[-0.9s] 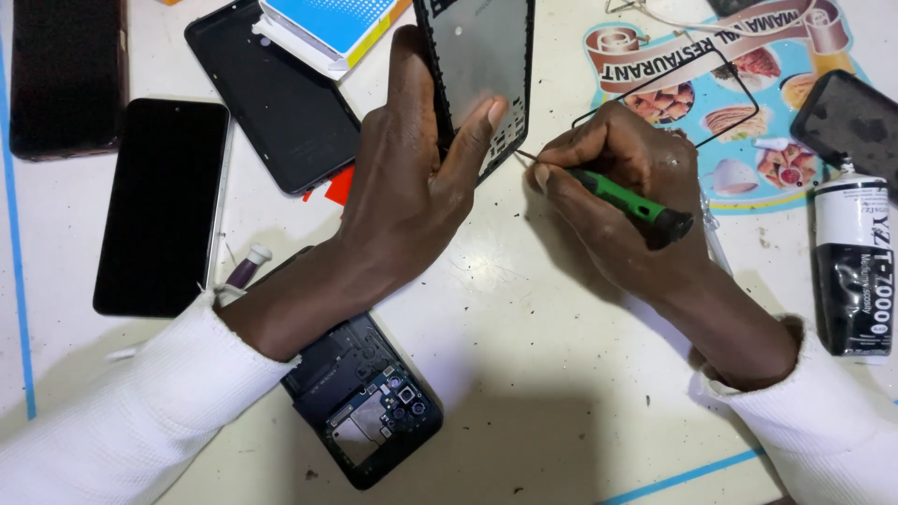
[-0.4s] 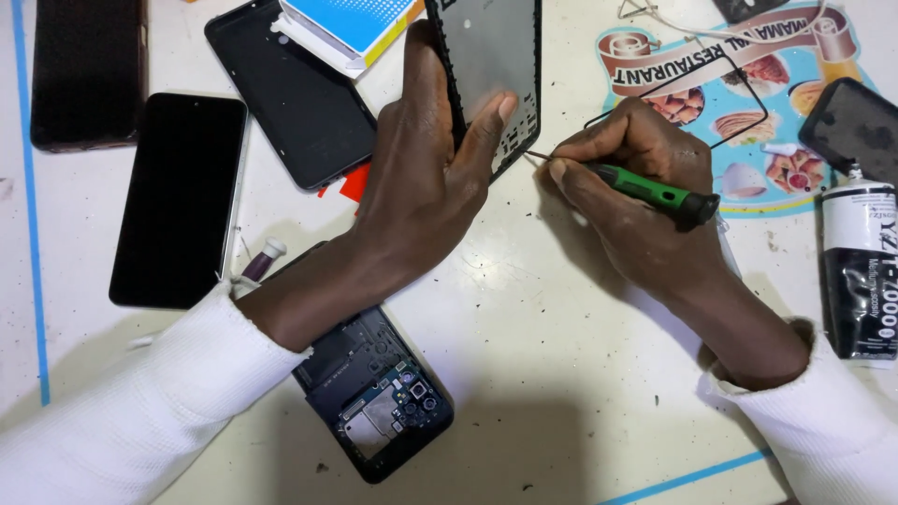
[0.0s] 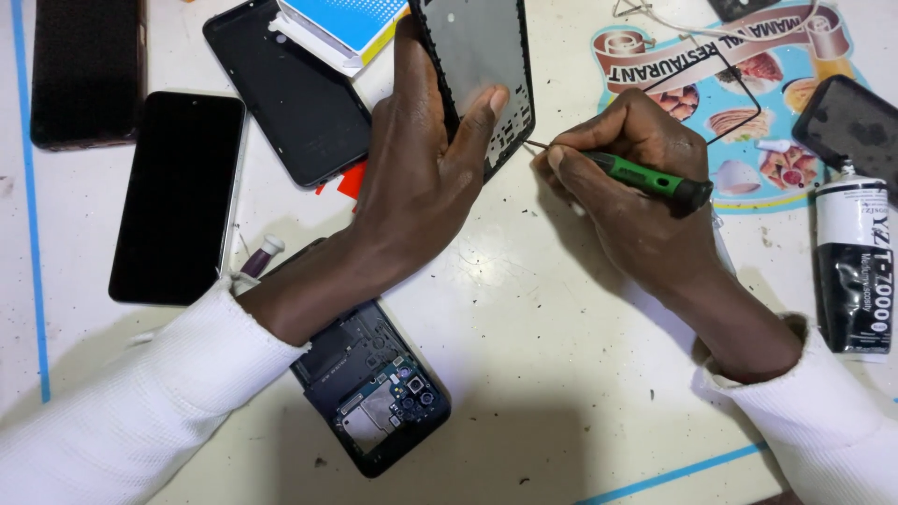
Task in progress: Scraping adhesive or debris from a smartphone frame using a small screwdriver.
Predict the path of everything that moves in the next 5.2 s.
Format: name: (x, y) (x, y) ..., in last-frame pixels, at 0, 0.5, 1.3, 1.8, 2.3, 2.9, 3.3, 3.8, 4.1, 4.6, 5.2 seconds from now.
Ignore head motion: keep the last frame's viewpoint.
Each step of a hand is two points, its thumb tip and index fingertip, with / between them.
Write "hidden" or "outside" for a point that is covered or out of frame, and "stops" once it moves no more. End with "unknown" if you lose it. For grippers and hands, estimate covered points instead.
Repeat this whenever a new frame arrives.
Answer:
black smartphone frame with metal plate: (477, 63) (474, 63) (464, 70) (461, 71) (465, 73) (458, 65) (456, 69) (458, 65) (460, 66) (457, 53) (463, 60)
green and black screwdriver: (623, 170) (625, 172) (624, 182) (628, 176) (619, 184) (633, 181) (586, 195) (552, 205) (548, 193) (808, 99) (599, 193)
left hand: (501, 93)/outside (496, 102)/(423, 5) (487, 91)/(417, 9) (484, 91)/(408, 2) (484, 91)/(410, 3) (479, 93)/(407, 8) (478, 77)/(450, 32) (488, 81)/(455, 7) (488, 81)/(453, 4) (482, 66)/outside (485, 71)/(455, 7)
right hand: (556, 148)/(571, 153) (562, 148)/(575, 152) (551, 162)/(570, 165) (559, 151)/(575, 159) (553, 157)/(569, 164) (567, 146)/(579, 147) (545, 149)/(533, 142) (556, 169)/(548, 165) (532, 161)/(539, 143) (713, 50)/(672, 64) (511, 181)/(516, 173)

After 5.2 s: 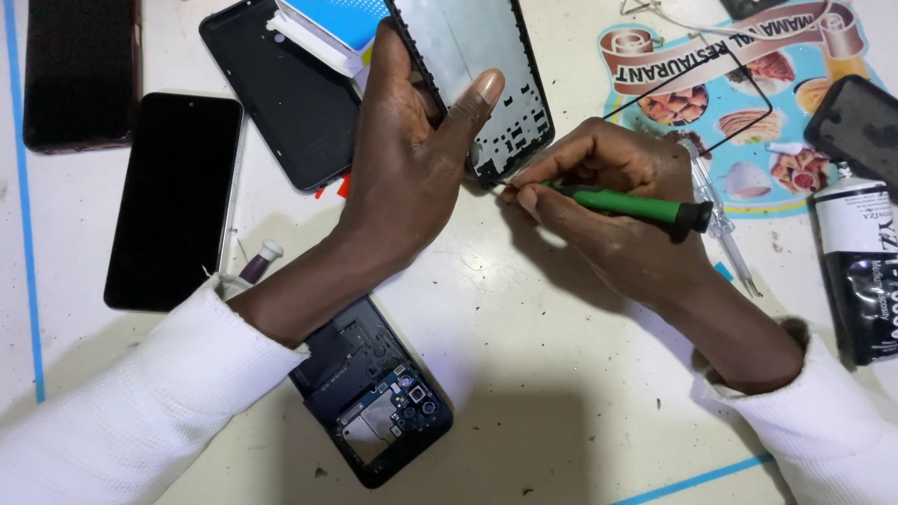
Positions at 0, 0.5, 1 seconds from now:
black smartphone frame with metal plate: (470, 65) (457, 59) (449, 49)
green and black screwdriver: (610, 202) (553, 251) (529, 247)
left hand: (493, 77)/(462, 10) (487, 80)/(444, 2) (489, 72)/(451, 2)
right hand: (519, 189)/(524, 180) (481, 182)/(491, 176) (497, 183)/(518, 185)

